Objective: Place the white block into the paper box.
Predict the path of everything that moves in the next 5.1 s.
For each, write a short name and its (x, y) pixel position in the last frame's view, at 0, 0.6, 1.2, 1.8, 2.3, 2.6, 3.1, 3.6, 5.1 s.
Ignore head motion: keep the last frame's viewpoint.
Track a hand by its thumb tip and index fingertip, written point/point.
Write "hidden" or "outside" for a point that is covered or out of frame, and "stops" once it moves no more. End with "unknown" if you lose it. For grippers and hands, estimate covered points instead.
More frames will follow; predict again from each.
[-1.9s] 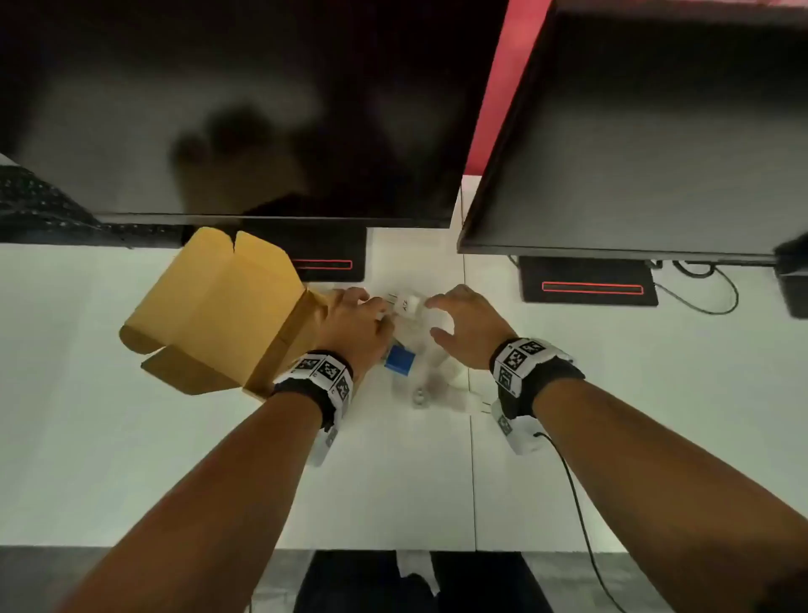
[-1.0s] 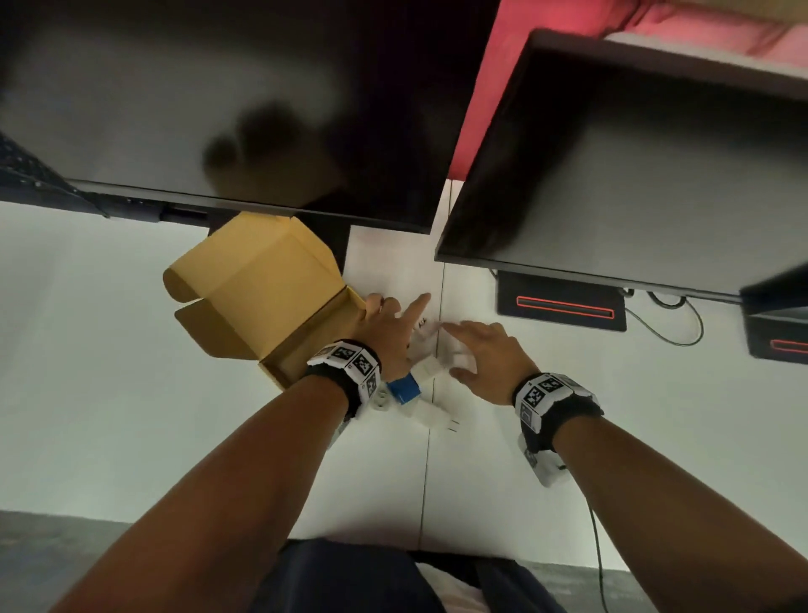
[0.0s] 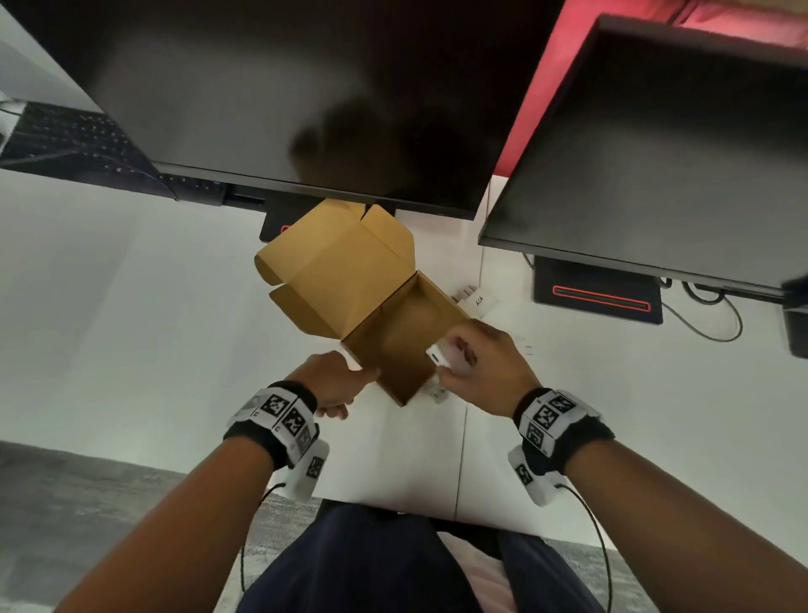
brown cardboard box: (372, 303) (390, 302) stops
white charger block: (443, 355) (376, 359) (371, 345) (370, 345) (372, 346) (373, 351) (373, 347) stops
white charger block: (475, 302) (475, 302) (488, 300) (502, 298) (406, 333) (391, 330) stops
white charger block: hidden (489, 359) (489, 359) (489, 359) (489, 359) (489, 359) (496, 343) (493, 319) (419, 325)
left hand: (378, 368)/(347, 401) (370, 344)/(368, 342) (364, 344)/(373, 333) (366, 353)/(370, 339) (361, 343)/(368, 340) (378, 340)/(373, 340) (389, 339)/(370, 332) (390, 341)/(373, 330) (377, 353)/(370, 338)
right hand: (440, 373)/(453, 357) (384, 358)/(371, 359) (504, 330)/(477, 292) (482, 311)/(498, 271) (402, 343)/(413, 350) (402, 355)/(393, 342) (490, 353)/(481, 327) (481, 339)/(488, 307) (418, 344)/(424, 321)

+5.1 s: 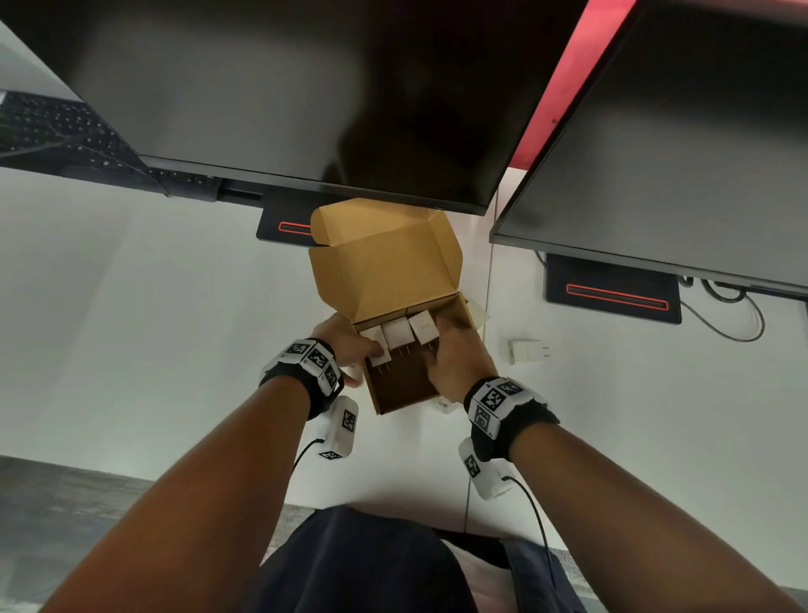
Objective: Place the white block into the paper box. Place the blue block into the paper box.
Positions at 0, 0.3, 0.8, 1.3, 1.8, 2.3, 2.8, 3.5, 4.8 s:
white charger block: (476, 312) (476, 312) (488, 317) (445, 315) (446, 322) stops
white charger block: (528, 350) hidden hidden hidden hidden hidden hidden (426, 362) (408, 373)
right hand: (424, 348)/(430, 323) (495, 333)/(490, 315) (475, 331)/(482, 305) (445, 342)/(444, 325) (459, 355)/(454, 340) (441, 339)/(448, 334) (487, 338)/(466, 308) (421, 371)/(431, 365) (471, 415)/(484, 390)

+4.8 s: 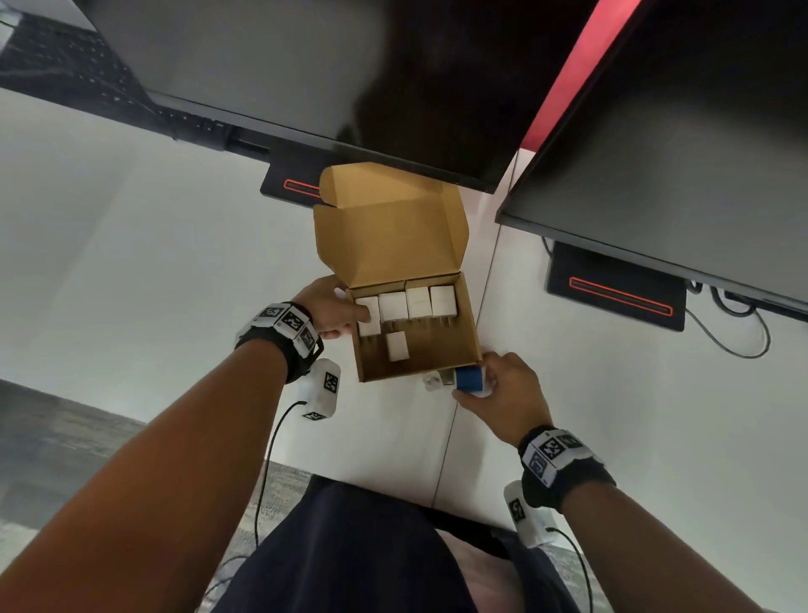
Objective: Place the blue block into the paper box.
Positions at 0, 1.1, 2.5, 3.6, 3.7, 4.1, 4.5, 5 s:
blue block: (470, 378) (417, 345) hidden hidden hidden (418, 338) (410, 345) (403, 350)
white charger block: (369, 316) (296, 316) (331, 333) (249, 304) (247, 306) (270, 318) (298, 329) (315, 323)
small white plug block: (433, 380) (433, 380) (381, 351) hidden hidden (372, 359) stops
right hand: (454, 395)/(471, 372) (437, 352)/(426, 348) (379, 364)/(375, 352) (369, 357)/(368, 356) (369, 359)/(367, 354) (359, 373)/(374, 389) (405, 358)/(401, 337) (414, 352)/(395, 336)

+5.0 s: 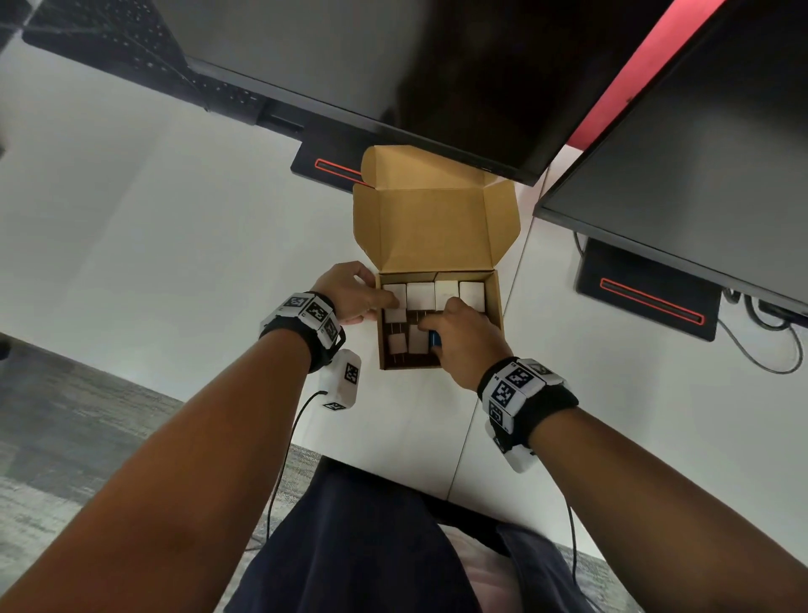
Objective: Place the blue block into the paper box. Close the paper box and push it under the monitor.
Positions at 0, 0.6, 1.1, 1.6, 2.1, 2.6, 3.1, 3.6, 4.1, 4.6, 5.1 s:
brown cardboard box: (437, 263) (439, 269) (436, 273) (413, 305) (425, 290) (438, 328) (441, 326) (469, 308) (493, 287) (493, 281) (505, 276)
blue block: (434, 340) (428, 340) (438, 351) (453, 414) (453, 414) hidden hidden hidden hidden hidden hidden
white charger block: (394, 302) (375, 297) (376, 381) (376, 381) (376, 381) hidden hidden hidden hidden hidden hidden
white charger block: (418, 339) (409, 338) (428, 393) (428, 393) (428, 393) hidden hidden hidden hidden hidden hidden
left hand: (398, 302)/(378, 290) (400, 306)/(379, 293) (392, 267)/(391, 255) (348, 310)/(369, 308) (353, 242)/(379, 244) (400, 299)/(407, 265) (402, 299)/(383, 266) (427, 308)/(411, 303) (449, 292)/(435, 298) (447, 293)/(436, 264) (458, 281)/(458, 255)
right hand: (439, 343)/(420, 325) (427, 351)/(418, 323) (439, 326)/(446, 317) (471, 290)/(468, 279) (538, 252)/(488, 275) (486, 328)/(493, 303) (477, 368)/(483, 367) (503, 363)/(506, 360) (544, 344)/(541, 344) (537, 343)/(544, 327) (508, 339)/(522, 295)

